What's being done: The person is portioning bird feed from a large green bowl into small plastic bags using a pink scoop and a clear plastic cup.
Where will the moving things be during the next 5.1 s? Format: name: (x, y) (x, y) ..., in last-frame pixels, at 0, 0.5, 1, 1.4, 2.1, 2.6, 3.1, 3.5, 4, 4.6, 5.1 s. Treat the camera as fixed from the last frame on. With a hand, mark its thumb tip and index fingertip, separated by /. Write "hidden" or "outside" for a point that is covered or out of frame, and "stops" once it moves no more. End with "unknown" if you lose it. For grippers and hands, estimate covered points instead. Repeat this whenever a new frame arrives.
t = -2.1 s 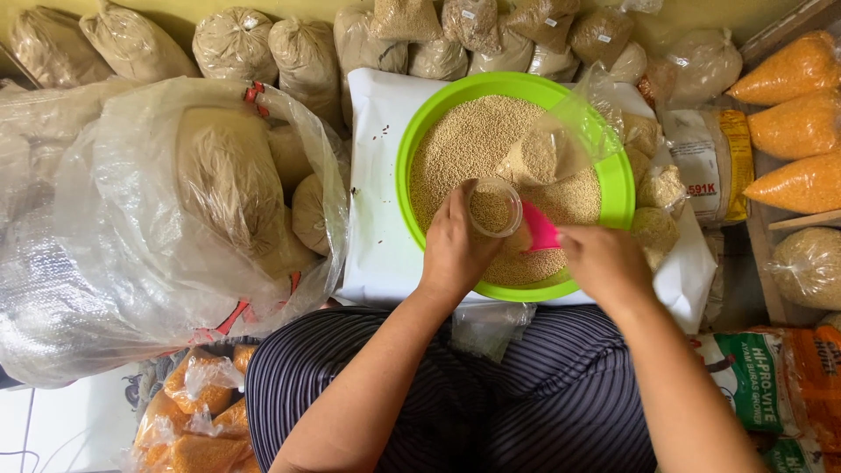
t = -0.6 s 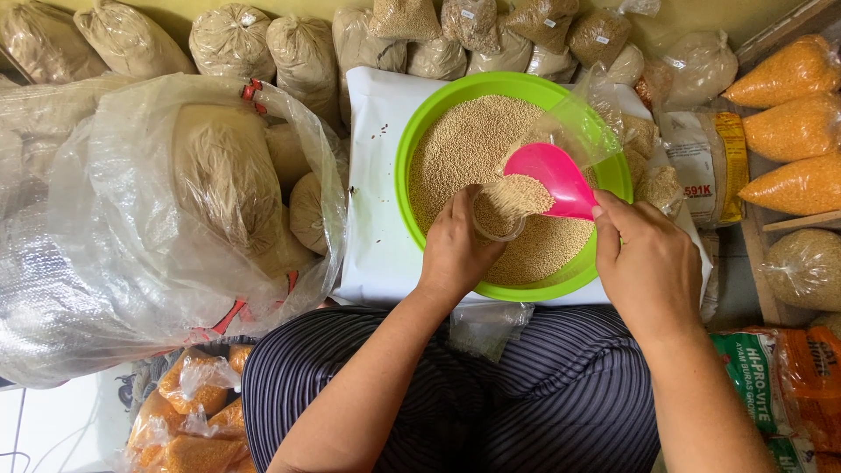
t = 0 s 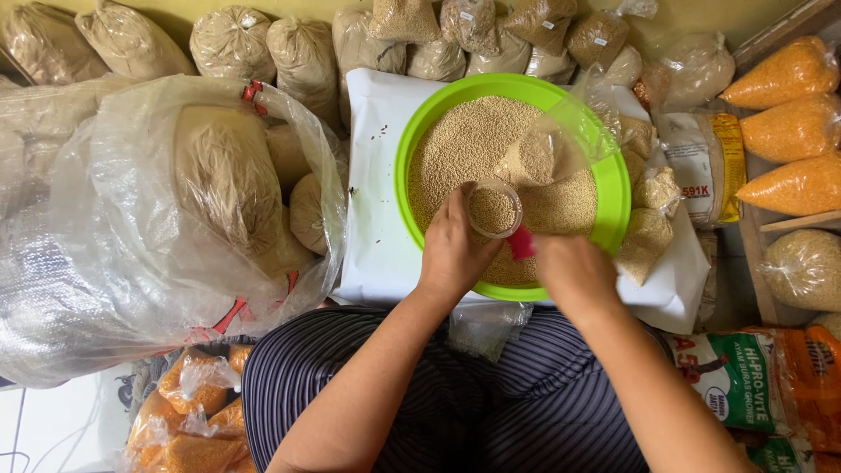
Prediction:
pink plastic scoop: (522, 244) (570, 201) (565, 193) (556, 187) (574, 210) (557, 185) (564, 216) (524, 233) (526, 218) (543, 198) (515, 219)
clear plastic cup: (493, 210) (491, 213) (495, 213) (495, 213) (491, 213) (496, 215) (496, 213) (485, 215) (487, 216) (502, 224) (489, 227)
left hand: (500, 233)/(468, 185) (499, 236)/(467, 187) (502, 239)/(467, 188) (500, 238)/(466, 188) (502, 234)/(464, 188) (499, 242)/(466, 190) (502, 241)/(472, 189) (502, 240)/(473, 190) (508, 242)/(475, 196) (506, 255)/(487, 215) (506, 248)/(482, 202)
right hand: (545, 251)/(534, 256) (615, 227)/(611, 216) (610, 222)/(606, 205) (605, 217)/(603, 196) (626, 237)/(619, 223) (605, 215)/(604, 196) (600, 254)/(597, 226) (553, 277)/(553, 246) (551, 261)/(552, 231) (568, 244)/(572, 211) (546, 264)/(545, 232)

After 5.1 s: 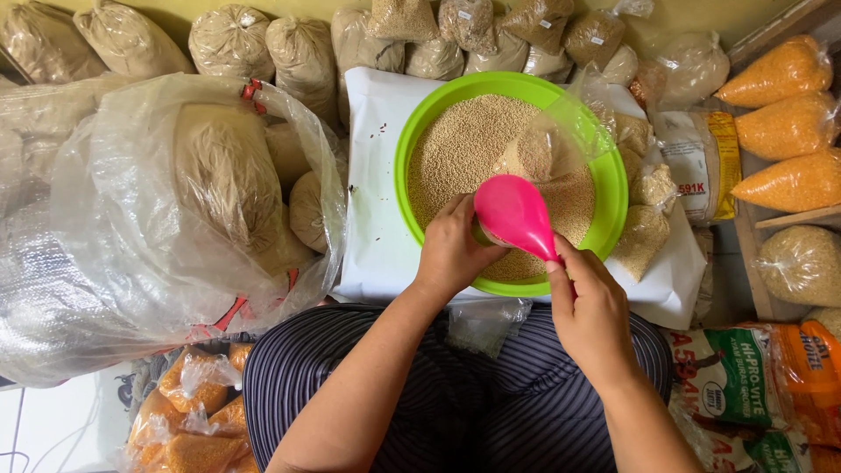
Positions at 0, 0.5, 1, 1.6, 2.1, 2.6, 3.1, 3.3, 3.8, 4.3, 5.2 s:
pink plastic scoop: (519, 219) (538, 203) (574, 215) (530, 208) (573, 218) (567, 219) (538, 241) stops
clear plastic cup: (493, 227) (503, 223) (508, 220) (506, 230) (506, 219) (504, 216) (506, 219) (514, 226) (626, 189) (620, 112) (594, 117)
left hand: (509, 248)/(485, 202) (508, 252)/(490, 203) (512, 251)/(488, 201) (511, 257)/(491, 208) (509, 248)/(486, 199) (508, 248)/(486, 197) (514, 255)/(493, 199) (529, 268)/(512, 207) (612, 126)/(572, 109) (551, 135)/(584, 93) (565, 129)/(589, 88)
right hand: (549, 264)/(548, 232) (566, 249)/(569, 220) (597, 262)/(603, 230) (558, 253)/(561, 223) (597, 268)/(601, 237) (595, 261)/(599, 236) (509, 265)/(554, 188) (505, 273)/(527, 205) (619, 230)/(656, 161) (630, 158)/(673, 85) (628, 146)/(654, 77)

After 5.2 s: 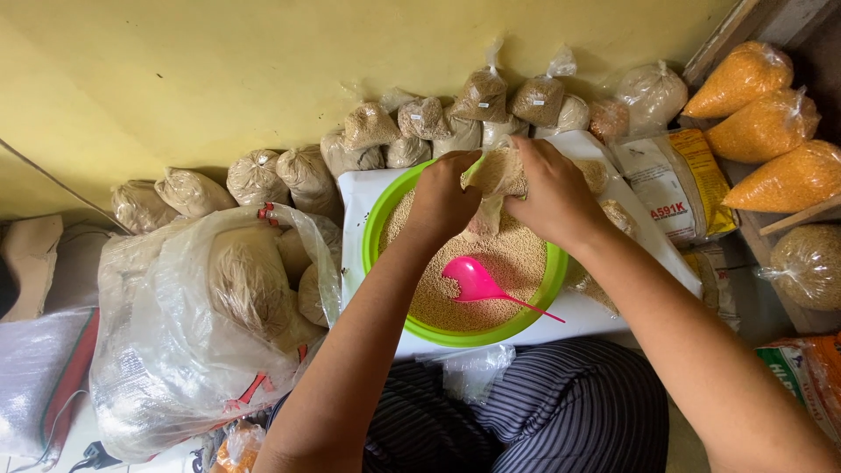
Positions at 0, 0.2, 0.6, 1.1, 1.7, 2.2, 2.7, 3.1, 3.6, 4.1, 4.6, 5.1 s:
clear plastic cup: (501, 173) (498, 169) (489, 166) (473, 174) (487, 159) (504, 253) stops
small clear bag of feed: (486, 210) (486, 210) (485, 207) (483, 212) (475, 207) (473, 207) (458, 213) (450, 242) (461, 229) (481, 231) (494, 236) (493, 205)
left hand: (466, 190)/(481, 155) (464, 192)/(479, 155) (462, 192)/(474, 157) (454, 193)/(461, 171) (450, 199)/(461, 160) (459, 174)/(475, 140) (444, 168)/(464, 139) (455, 195)/(480, 164) (368, 201)/(352, 170) (419, 228)/(457, 223) (439, 230)/(480, 252) (459, 246)/(480, 241)
right hand: (514, 194)/(516, 138) (517, 189)/(510, 130) (516, 174)/(491, 133) (500, 177)/(454, 138) (498, 183)/(473, 132) (514, 262)/(527, 208) (491, 184)/(492, 181) (443, 241)/(489, 109) (455, 192)/(447, 191) (448, 186)/(441, 179) (465, 175)/(461, 173) (462, 136)/(468, 148)

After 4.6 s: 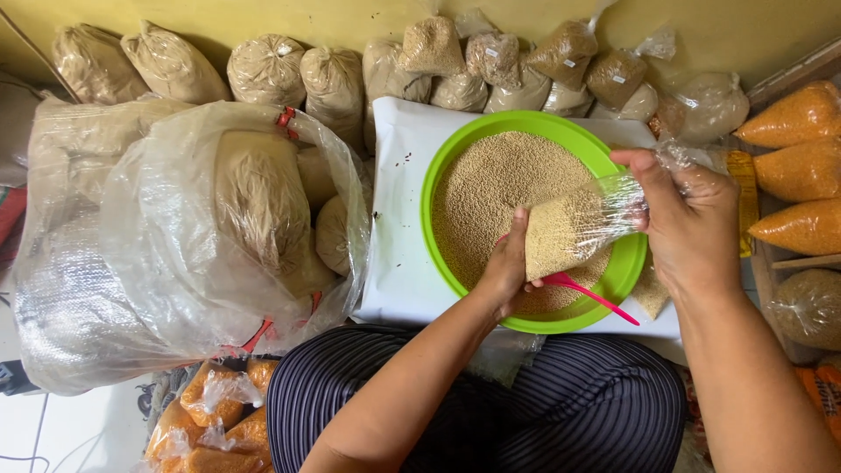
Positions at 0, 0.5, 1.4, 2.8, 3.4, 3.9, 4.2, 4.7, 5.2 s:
small clear bag of feed: (576, 229) (591, 196) (598, 189) (609, 271) (591, 318) (615, 297) (617, 296) (564, 307) (553, 300)
left hand: (520, 211)/(549, 242) (543, 235)/(559, 231) (517, 215)/(538, 207) (611, 259)/(592, 278) (616, 329)/(608, 286) (627, 315)/(587, 326) (627, 301)/(579, 328) (582, 303)/(566, 268) (581, 301)/(601, 318)
right hand: (635, 164)/(624, 159) (680, 117)/(663, 133) (659, 120)/(647, 120) (607, 234)/(644, 208) (600, 289)/(615, 289) (643, 235)/(636, 256) (715, 243)/(690, 227) (630, 304)/(611, 303) (628, 348)/(627, 336)

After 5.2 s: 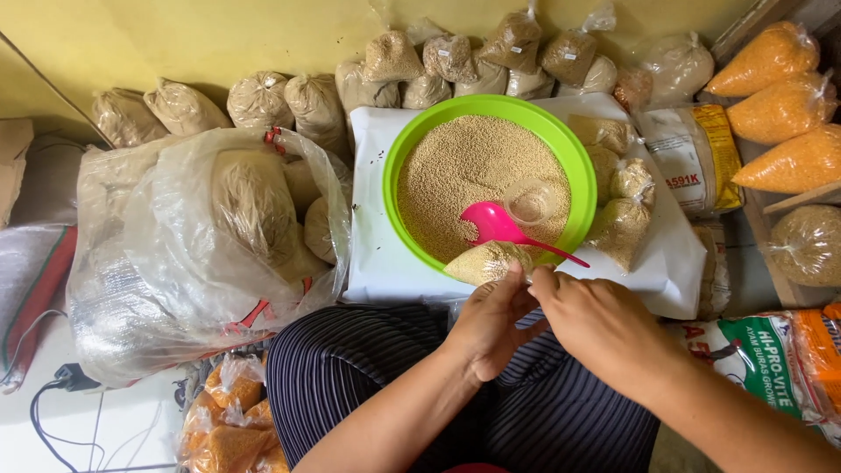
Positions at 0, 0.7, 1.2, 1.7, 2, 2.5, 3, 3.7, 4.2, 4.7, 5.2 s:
small clear bag of feed: (489, 264) (505, 263) (614, 335) (517, 336) (515, 281) (464, 247) (451, 259) (452, 262) (449, 266) stops
left hand: (512, 262)/(536, 278) (524, 278)/(547, 282) (565, 379)/(565, 371) (512, 316)/(522, 289) (505, 264)/(502, 260) (470, 265)/(460, 265) (472, 286)/(470, 293) (455, 294)/(462, 292) (467, 298)/(470, 311) (461, 298)/(460, 311) (460, 307)/(456, 316)
right hand: (559, 302)/(555, 290) (560, 329)/(551, 319) (539, 378)/(529, 344) (535, 274)/(524, 259) (507, 242)/(513, 273) (487, 240)/(482, 262) (488, 286)/(486, 301) (471, 304)/(471, 295) (465, 305)/(459, 303) (450, 311)/(451, 316) (456, 307)/(455, 318)

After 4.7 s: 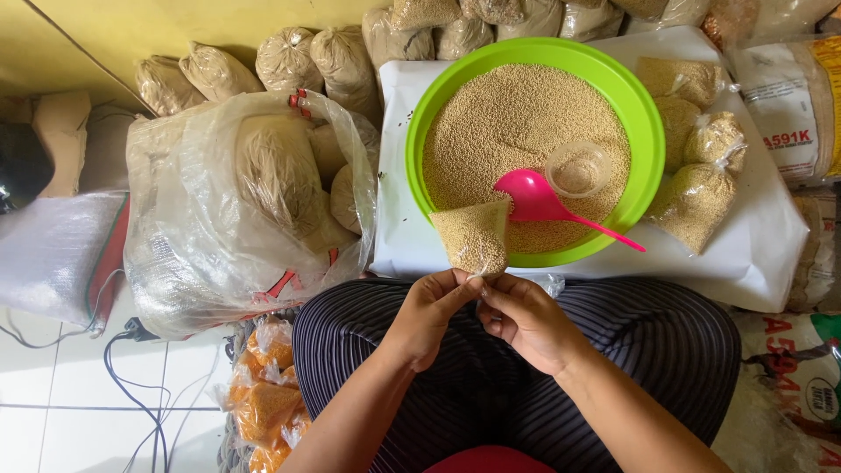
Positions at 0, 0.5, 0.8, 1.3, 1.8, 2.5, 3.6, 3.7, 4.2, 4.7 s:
left hand: (486, 278)/(486, 292) (485, 288)/(481, 298) (486, 291)/(485, 306) (478, 285)/(485, 292) (482, 285)/(487, 287) (476, 295)/(476, 288) (478, 299)/(473, 300) (477, 298)/(473, 297) (472, 286)/(478, 283) (481, 286)/(485, 282)
right hand: (477, 289)/(479, 295) (485, 284)/(484, 296) (486, 284)/(485, 298) (479, 293)/(475, 299) (481, 289)/(476, 295) (485, 300)/(469, 290) (484, 306)/(473, 298) (484, 306)/(474, 299) (493, 301)/(492, 280) (506, 276)/(499, 276)

